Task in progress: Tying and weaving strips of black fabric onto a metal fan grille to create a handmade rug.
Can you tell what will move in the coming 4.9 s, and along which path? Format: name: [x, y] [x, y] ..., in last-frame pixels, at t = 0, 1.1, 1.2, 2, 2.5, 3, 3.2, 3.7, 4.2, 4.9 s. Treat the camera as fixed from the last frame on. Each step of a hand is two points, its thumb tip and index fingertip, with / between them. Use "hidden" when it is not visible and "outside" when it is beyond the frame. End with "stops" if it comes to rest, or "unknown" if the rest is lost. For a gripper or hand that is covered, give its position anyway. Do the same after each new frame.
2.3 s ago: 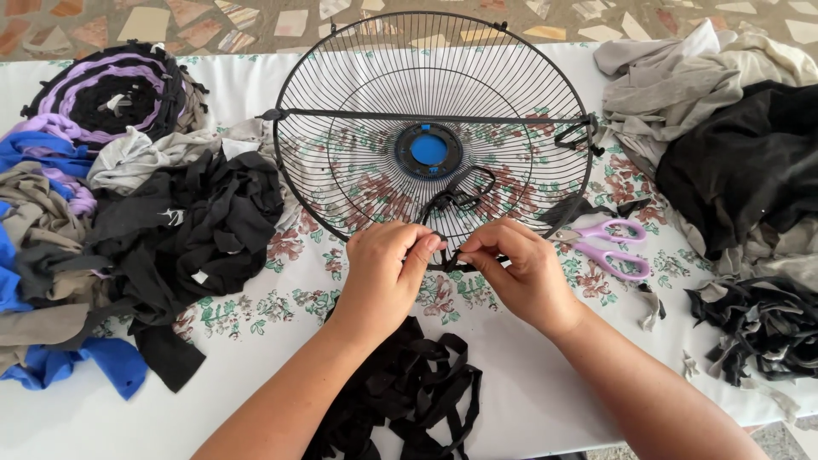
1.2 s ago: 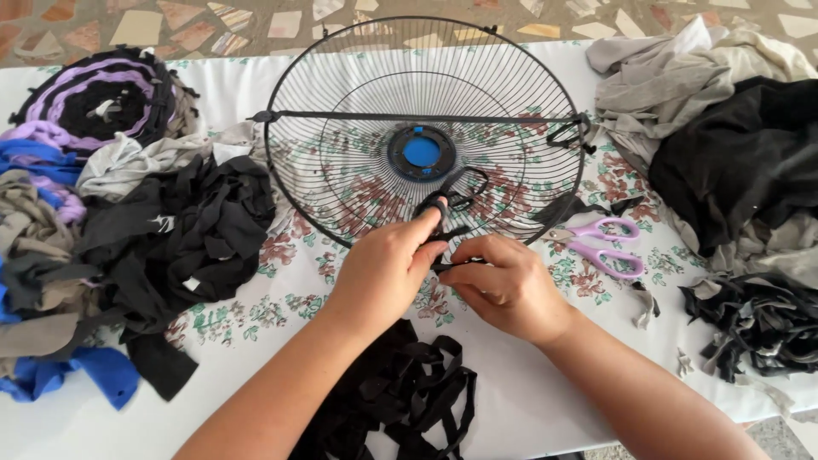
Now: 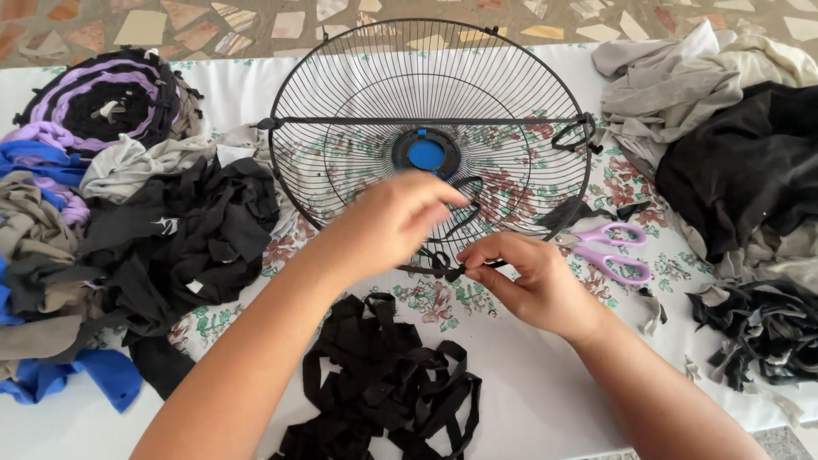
black fabric strip: [458, 217] [453, 208] [454, 208] [460, 205] [452, 207] [448, 208] [448, 207] [452, 207] [446, 204] [438, 220]
left hand: [438, 209]/[443, 194] [432, 262]/[438, 256] [432, 262]/[435, 255] [466, 255]/[445, 243] [466, 270]/[467, 269] [463, 267]/[451, 270] [458, 270]/[447, 267] [457, 269]/[451, 257] [451, 261]/[452, 265] [457, 202]/[458, 192]
right hand: [474, 272]/[474, 268] [479, 289]/[479, 282] [479, 288]/[478, 281] [479, 287]/[477, 278] [484, 261]/[483, 253] [470, 274]/[465, 260] [466, 279]/[466, 270] [475, 268]/[474, 255] [473, 276]/[469, 268] [436, 308]/[427, 252]

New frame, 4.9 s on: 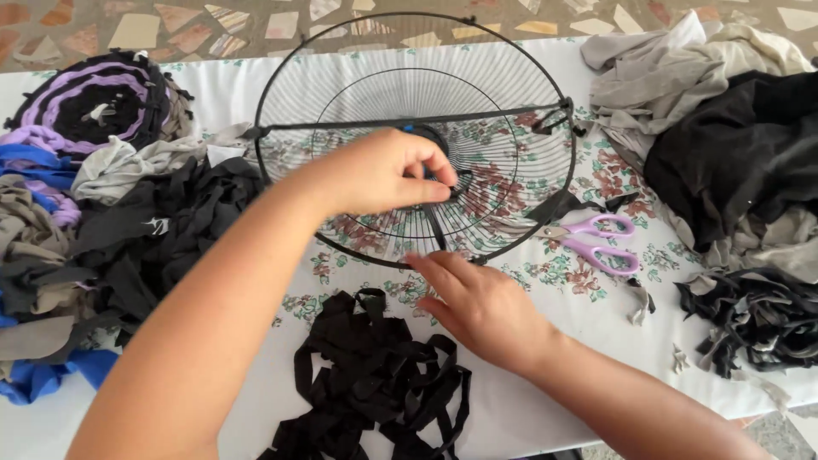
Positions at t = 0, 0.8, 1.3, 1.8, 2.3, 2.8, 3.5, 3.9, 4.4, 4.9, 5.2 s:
black metal fan grille: [414, 141] [418, 139] [408, 140] [404, 141] [403, 141] [403, 138] stops
black fabric strip: [432, 215] [436, 106] [391, 142] [419, 145] [430, 131] [435, 113] [397, 165] [408, 163] [423, 159] [416, 163] [417, 168]
left hand: [448, 196]/[450, 187] [391, 182]/[385, 184] [414, 249]/[400, 239] [448, 277]/[442, 233] [429, 281]/[431, 273] [434, 283]/[449, 267] [404, 277]/[402, 270] [412, 289]/[411, 280] [444, 317]/[459, 295] [444, 327]/[446, 309] [436, 319]/[449, 307]
right hand: [430, 301]/[420, 246] [529, 239]/[506, 201] [505, 246]/[487, 211] [465, 273]/[453, 231] [500, 235]/[482, 218] [485, 186]/[488, 184] [437, 338]/[436, 324] [436, 323]/[441, 312] [462, 310]/[460, 312] [561, 226]/[556, 216] [588, 257]/[594, 236]

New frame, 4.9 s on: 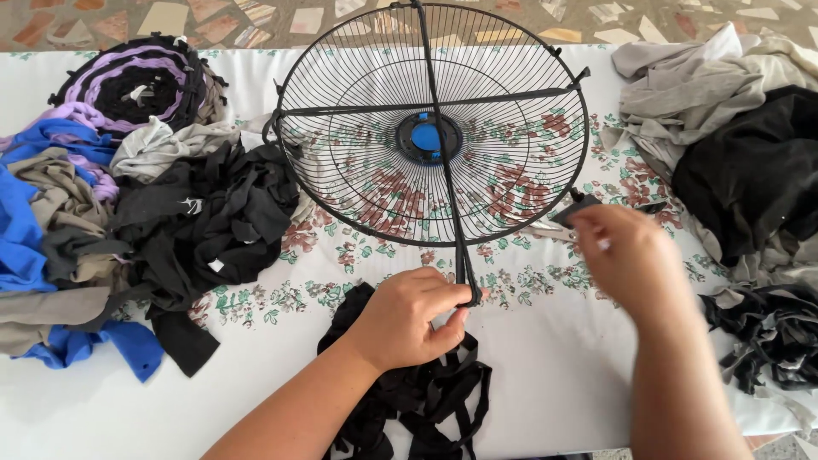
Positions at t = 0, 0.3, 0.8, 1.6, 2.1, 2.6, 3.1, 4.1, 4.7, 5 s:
black fabric strip: [445, 156] [446, 160] [444, 153] [445, 152] [446, 154] [448, 155] [444, 155] [450, 154] [441, 141] [441, 133]
purple-handled scissors: [562, 233] [592, 245] [578, 275] [546, 295] [529, 308] [546, 296] [572, 255] [593, 249] stops
left hand: [463, 318]/[466, 301] [456, 309]/[470, 298] [462, 307]/[470, 272] [459, 301]/[467, 258] [464, 310]/[479, 291] [462, 297]/[469, 282] [461, 306]/[472, 291] [420, 241]/[433, 223] [436, 261]/[460, 215] [458, 261]/[468, 238]
right hand: [579, 227]/[575, 217] [604, 260]/[609, 240] [608, 285]/[602, 267] [564, 327]/[556, 295] [550, 357]/[536, 308] [558, 342]/[546, 299] [609, 285]/[602, 239] [467, 265]/[447, 270] [452, 272]/[463, 279] [459, 267]/[461, 267]

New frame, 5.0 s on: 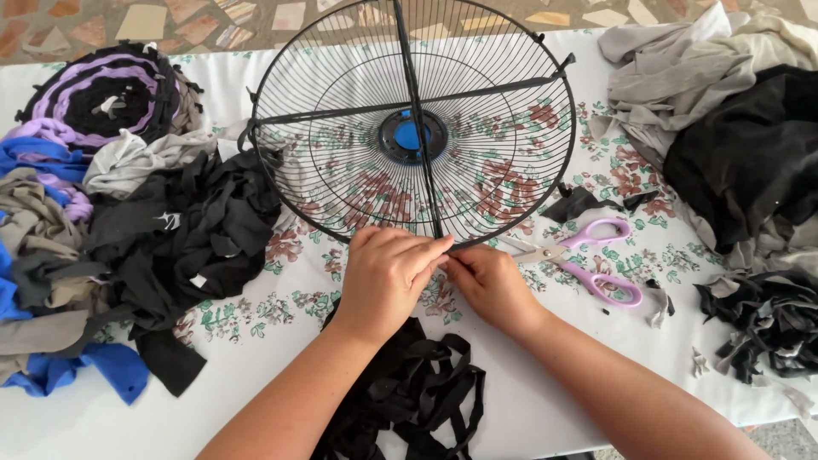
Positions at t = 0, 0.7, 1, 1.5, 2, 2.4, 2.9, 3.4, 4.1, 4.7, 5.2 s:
black fabric strip: [418, 130] [418, 133] [416, 135] [409, 132] [408, 127] [420, 124] [400, 126] [426, 124] [413, 125] stops
left hand: [442, 263]/[451, 239] [437, 254]/[445, 225] [436, 250]/[446, 222] [436, 255]/[448, 224] [422, 263]/[439, 235] [426, 270]/[424, 216] [421, 252]/[405, 229] [420, 247]/[420, 236] [430, 248]/[423, 240] [431, 261]/[424, 256] [439, 251]/[432, 246]
right hand: [446, 266]/[449, 266] [447, 271]/[444, 262] [446, 272]/[442, 265] [481, 240]/[477, 226] [446, 251]/[439, 254] [436, 241]/[443, 246] [434, 234]/[427, 224] [424, 218]/[418, 192] [452, 228]/[456, 221] [446, 249]/[450, 244] [456, 252]/[461, 243]

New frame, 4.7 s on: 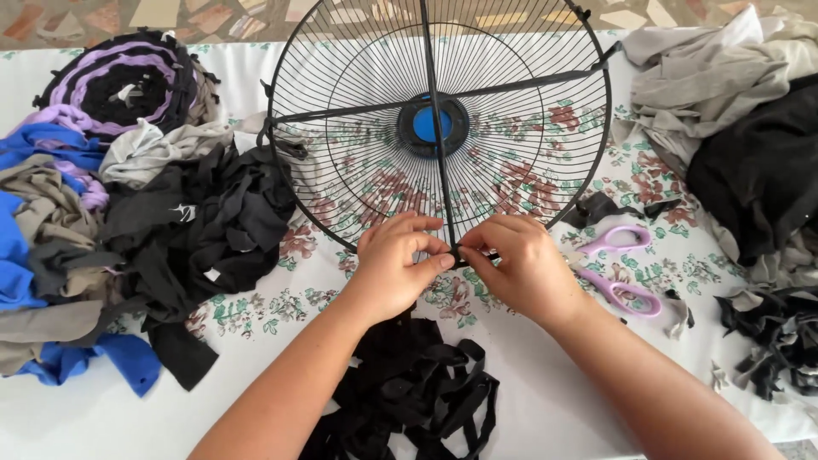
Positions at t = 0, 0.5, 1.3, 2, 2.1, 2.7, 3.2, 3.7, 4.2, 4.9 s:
black metal fan grille: [435, 123] [433, 122] [428, 123] [425, 124] [423, 123] [433, 126] [423, 141] [473, 108] [447, 105] [441, 120]
black fabric strip: [437, 125] [441, 125] [434, 125] [436, 124] [435, 123] [433, 131] [433, 131] [433, 131] [451, 109] [425, 128]
left hand: [449, 264]/[440, 259] [457, 256]/[451, 250] [455, 251]/[447, 253] [458, 244]/[464, 235] [461, 248]/[476, 239] [415, 227]/[426, 216] [279, 194]/[247, 173] [413, 225]/[408, 211] [449, 241]/[450, 224] [446, 258]/[460, 221]
right hand: [466, 253]/[470, 249] [475, 257]/[481, 248] [481, 259]/[479, 248] [476, 260]/[480, 252] [476, 268]/[480, 261] [434, 311]/[425, 256] [509, 235]/[507, 204] [542, 222]/[518, 212] [475, 235]/[471, 211] [488, 289]/[487, 282]

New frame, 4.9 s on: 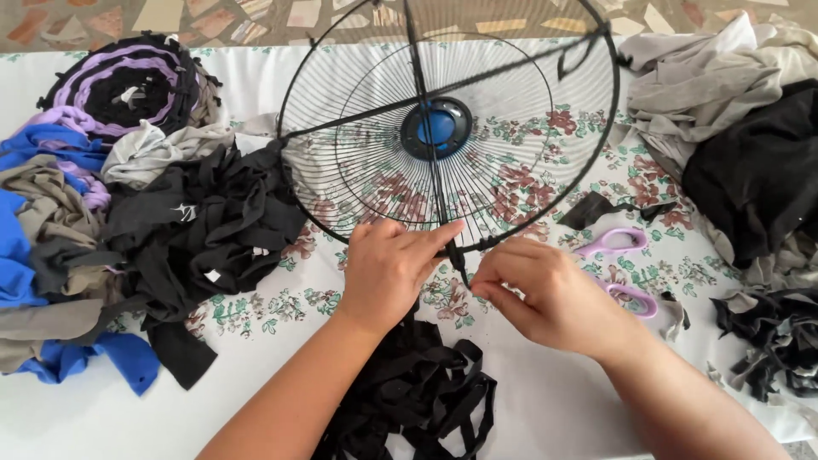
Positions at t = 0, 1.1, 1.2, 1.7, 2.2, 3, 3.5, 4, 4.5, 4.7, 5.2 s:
black metal fan grille: [441, 123] [456, 144] [457, 134] [447, 136] [443, 130] [436, 130] [445, 132] [442, 139] [444, 133] [444, 136] [457, 133]
black fabric strip: [428, 128] [456, 145] [460, 135] [456, 131] [454, 127] [449, 126] [454, 131] [451, 136] [454, 132] [454, 134] [456, 122]
left hand: [445, 258]/[459, 222] [441, 239]/[451, 230] [443, 251]/[464, 233] [460, 264]/[473, 230] [452, 263]/[471, 233] [456, 276]/[464, 265] [461, 270]/[451, 260] [453, 266]/[443, 260] [450, 269]/[448, 264] [455, 273]/[450, 265] [370, 233]/[374, 220]
right hand: [486, 288]/[486, 280] [474, 317]/[468, 316] [475, 311]/[466, 303] [486, 291]/[516, 293] [502, 244]/[521, 256] [502, 228]/[492, 215] [475, 272]/[470, 252] [475, 266]/[467, 247] [472, 268]/[463, 256] [473, 264]/[468, 252] [571, 203]/[562, 166]

